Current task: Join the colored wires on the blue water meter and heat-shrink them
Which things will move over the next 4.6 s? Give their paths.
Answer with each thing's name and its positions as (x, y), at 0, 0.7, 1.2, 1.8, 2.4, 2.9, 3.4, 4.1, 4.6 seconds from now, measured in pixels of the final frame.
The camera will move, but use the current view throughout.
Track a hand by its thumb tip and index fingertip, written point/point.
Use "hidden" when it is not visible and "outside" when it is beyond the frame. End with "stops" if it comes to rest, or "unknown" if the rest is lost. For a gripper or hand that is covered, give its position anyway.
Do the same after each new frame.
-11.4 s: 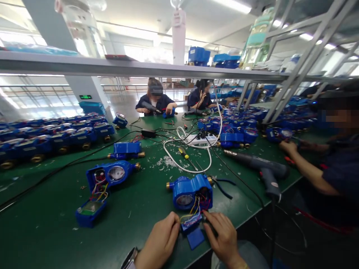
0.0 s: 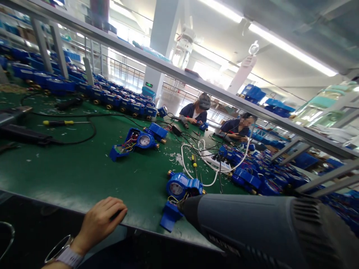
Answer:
gray heat gun: hidden hidden (278, 235) (254, 207) (246, 203) stops
left hand: (126, 209)/(125, 210) (125, 211)/(124, 211) (127, 210)/(125, 209) (158, 202)/(162, 194) (168, 201)/(167, 202) (169, 201)/(168, 204) (166, 190)/(165, 193) (172, 203)/(170, 204) (174, 202)/(171, 205)

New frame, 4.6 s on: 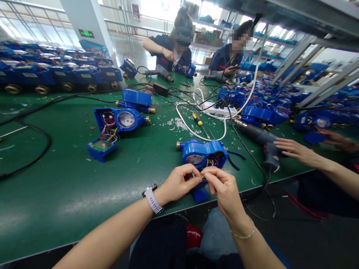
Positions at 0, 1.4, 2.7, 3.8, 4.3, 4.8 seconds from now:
right hand: (205, 174)/(202, 177) (205, 174)/(203, 179) (205, 178)/(205, 182) (213, 176)/(214, 180) (209, 177)/(207, 180) (204, 174)/(201, 177)

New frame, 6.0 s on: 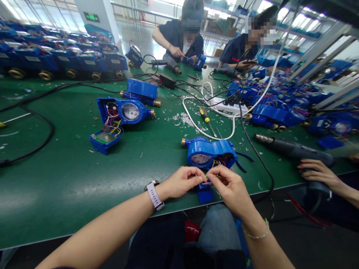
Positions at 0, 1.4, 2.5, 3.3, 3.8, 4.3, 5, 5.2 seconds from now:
left hand: (209, 179)/(205, 184) (203, 177)/(201, 177) (206, 179)/(202, 181) stops
right hand: (209, 174)/(207, 179) (210, 180)/(206, 181) (217, 178)/(213, 174) (221, 169)/(218, 171) (209, 176)/(205, 179) stops

